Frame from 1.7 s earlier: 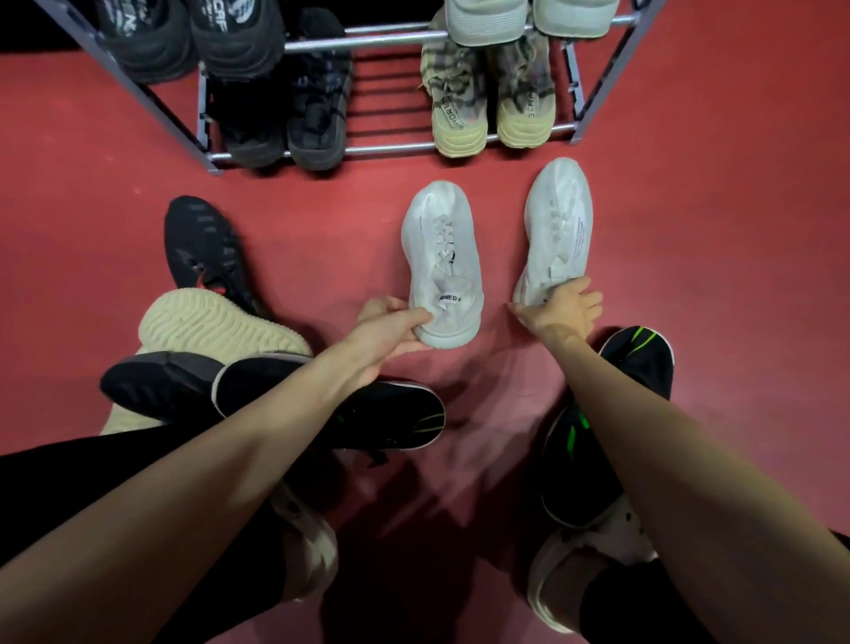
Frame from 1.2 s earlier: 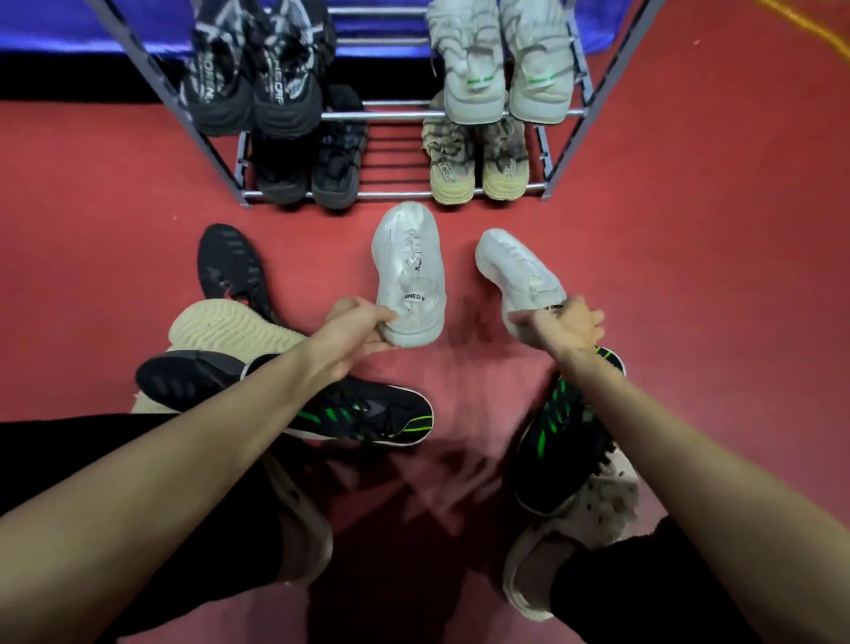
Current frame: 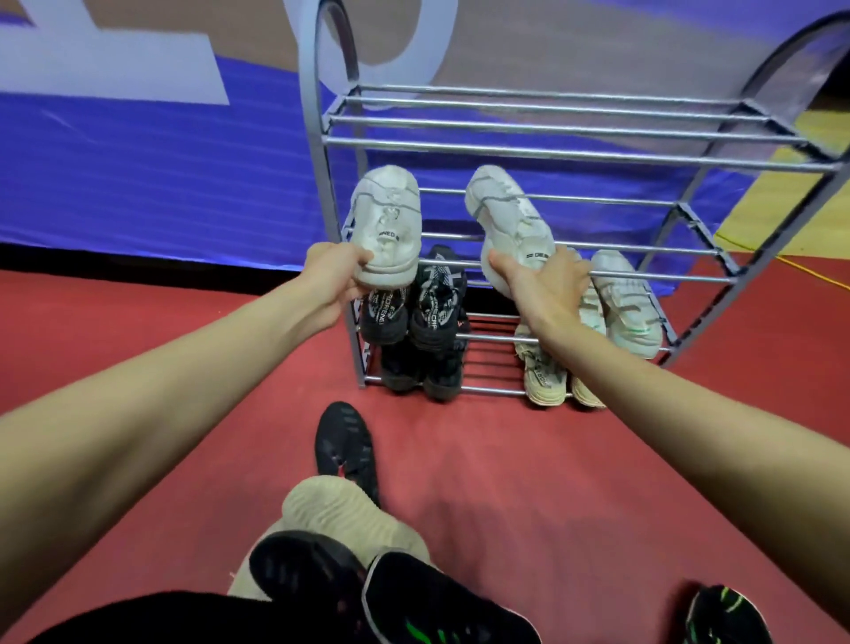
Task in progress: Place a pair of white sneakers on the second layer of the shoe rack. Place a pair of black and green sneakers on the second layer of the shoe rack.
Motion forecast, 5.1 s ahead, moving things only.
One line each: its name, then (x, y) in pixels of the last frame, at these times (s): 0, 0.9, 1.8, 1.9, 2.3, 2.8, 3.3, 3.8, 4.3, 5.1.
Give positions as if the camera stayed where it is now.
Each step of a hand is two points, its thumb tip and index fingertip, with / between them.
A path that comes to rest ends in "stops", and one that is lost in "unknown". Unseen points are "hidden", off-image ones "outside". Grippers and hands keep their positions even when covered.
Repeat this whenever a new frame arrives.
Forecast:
white sneaker: (511, 226) (457, 207) (450, 235) stops
black and green sneaker: (438, 611) (438, 611) (438, 611) (438, 611) (450, 611) (481, 579) (572, 567) (639, 559) (600, 552) (520, 503)
black and green sneaker: (724, 619) (724, 619) (724, 619) (724, 619) (724, 619) (724, 619) (724, 619) (724, 619) outside (660, 524)
left hand: (370, 260)/(372, 256) (374, 237)/(383, 237) (366, 313)/(374, 308) (367, 364)/(381, 359) (382, 563)/(368, 544) (453, 517)/(460, 507) (593, 498)/(581, 474) outside/(636, 639) (622, 639)/(598, 607) (540, 564)/(530, 550)
right hand: (492, 248)/(543, 253) (427, 219)/(481, 233) (425, 329)/(470, 290) (420, 381)/(451, 343) (470, 574)/(482, 525) (505, 603)/(502, 555) (613, 554)/(623, 574) (697, 545)/(711, 579) (716, 613)/(732, 587) (700, 541)/(724, 547)

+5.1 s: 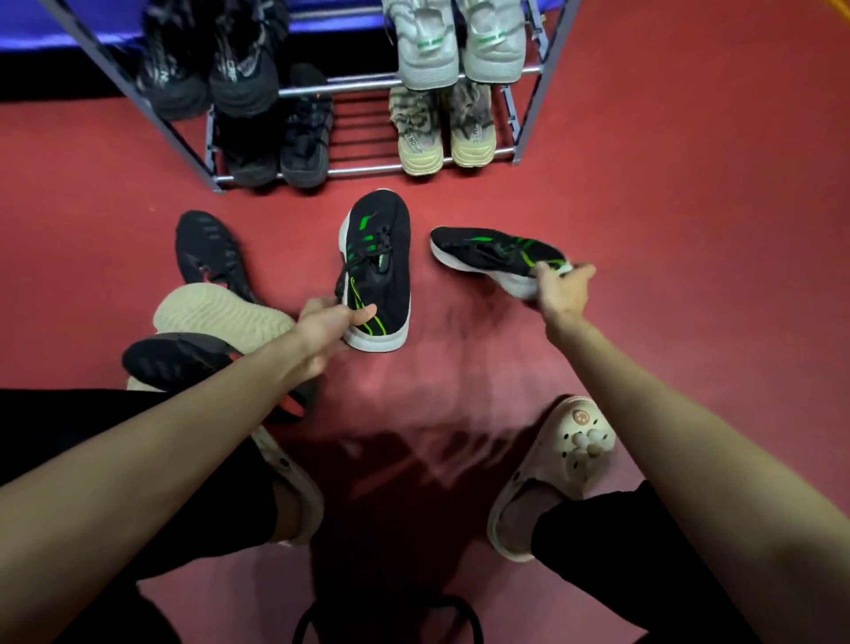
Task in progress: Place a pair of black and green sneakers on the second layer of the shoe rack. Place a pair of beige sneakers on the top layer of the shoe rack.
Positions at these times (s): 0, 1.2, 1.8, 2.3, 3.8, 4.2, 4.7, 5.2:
black and green sneaker: (376, 270) outside outside outside outside stops
black and green sneaker: (499, 259) outside outside outside outside stops
beige sneaker: (141, 384) (141, 384) (141, 384) (141, 384) (141, 384) (141, 384) (141, 384) (142, 401)
left hand: (376, 312)/(375, 304) (272, 13)/(274, 34) outside outside (191, 303)/(195, 285) (159, 361)/(140, 329) (144, 385)/(143, 355) (147, 388)/(153, 392)
right hand: (535, 266)/(561, 270) (580, 57)/(548, 65) outside outside (299, 323)/(312, 301) (260, 382)/(291, 341) (253, 346)/(282, 316) (243, 345)/(281, 331)

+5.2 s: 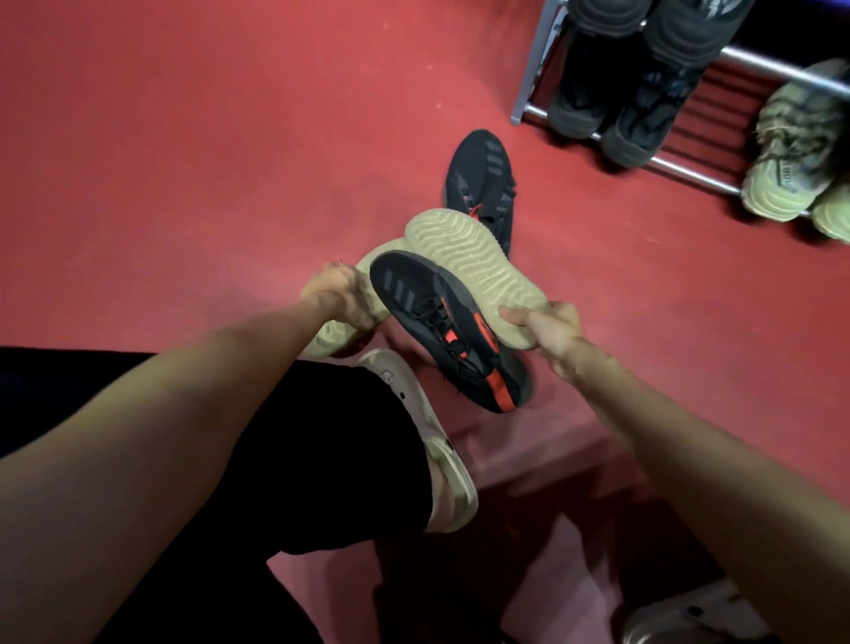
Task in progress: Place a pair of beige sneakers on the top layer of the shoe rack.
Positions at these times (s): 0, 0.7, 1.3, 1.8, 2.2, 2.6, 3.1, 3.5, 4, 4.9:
beige sneaker: (478, 275) (688, 240) (643, 357) (655, 407) (655, 407) (630, 367) (656, 366) (800, 387) hidden hidden
beige sneaker: (353, 300) (480, 204) (571, 272) (661, 317) (731, 352) (746, 398) (777, 402) outside hidden hidden
left hand: (365, 291)/(366, 296) (501, 241)/(445, 218) (578, 273)/(578, 309) (640, 306)/(660, 348) (704, 347)/(695, 364) (637, 447)/(561, 379) (678, 414)/(580, 369) (772, 371)/(757, 367) unknown
right hand: (493, 311)/(518, 310) (679, 293)/(748, 263) (595, 429)/(590, 374) (708, 359)/(661, 376) (743, 399)/(713, 389) (748, 422)/(718, 430) (761, 425)/(760, 428) outside unknown

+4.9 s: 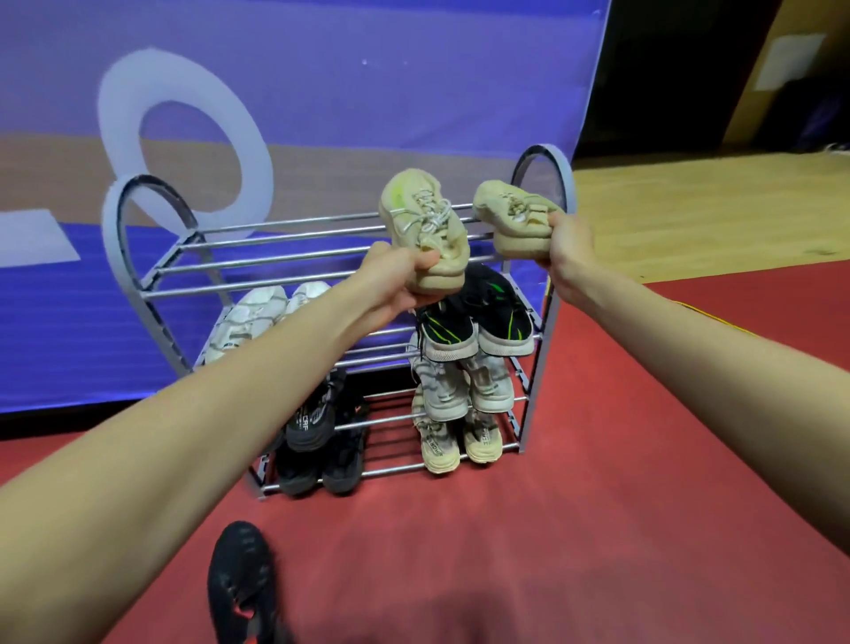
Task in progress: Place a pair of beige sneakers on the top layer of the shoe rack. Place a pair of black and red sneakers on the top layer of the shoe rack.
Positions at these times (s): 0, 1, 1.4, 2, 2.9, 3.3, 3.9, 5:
beige sneaker: (424, 228) (448, 221) stops
black and red sneaker: outside outside outside outside outside (252, 643) (342, 583) (325, 567)
black and red sneaker: (244, 588) (244, 588) (244, 588) (244, 588) (244, 588) (244, 588) (251, 599) (241, 549)
left hand: (439, 262)/(442, 254) (458, 225)/(454, 228) (422, 265)/(421, 260) (215, 515)/(235, 510) outside (170, 593)/(179, 581) outside/(250, 642) (198, 583)/(200, 579)
right hand: (548, 225)/(532, 220) (503, 253)/(530, 230) (506, 331)/(523, 300) (327, 540)/(337, 511) outside outside/(305, 642) (375, 587)/(384, 597) (341, 575)/(363, 551)

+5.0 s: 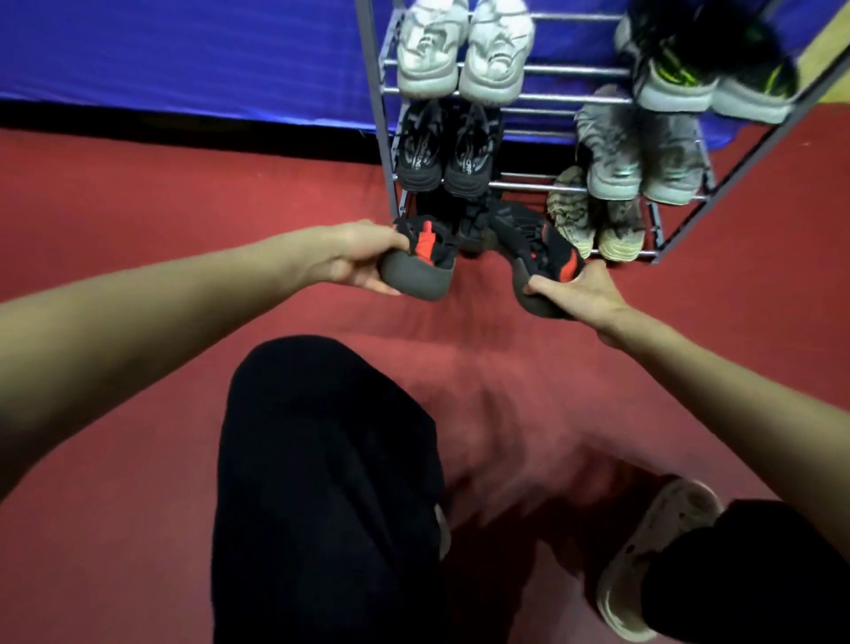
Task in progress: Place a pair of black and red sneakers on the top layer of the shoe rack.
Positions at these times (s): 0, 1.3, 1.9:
black and red sneaker: (534, 259) outside outside
black and red sneaker: (425, 250) outside outside
left hand: (409, 254)/(412, 251) outside outside
right hand: (523, 283)/(536, 275) outside outside

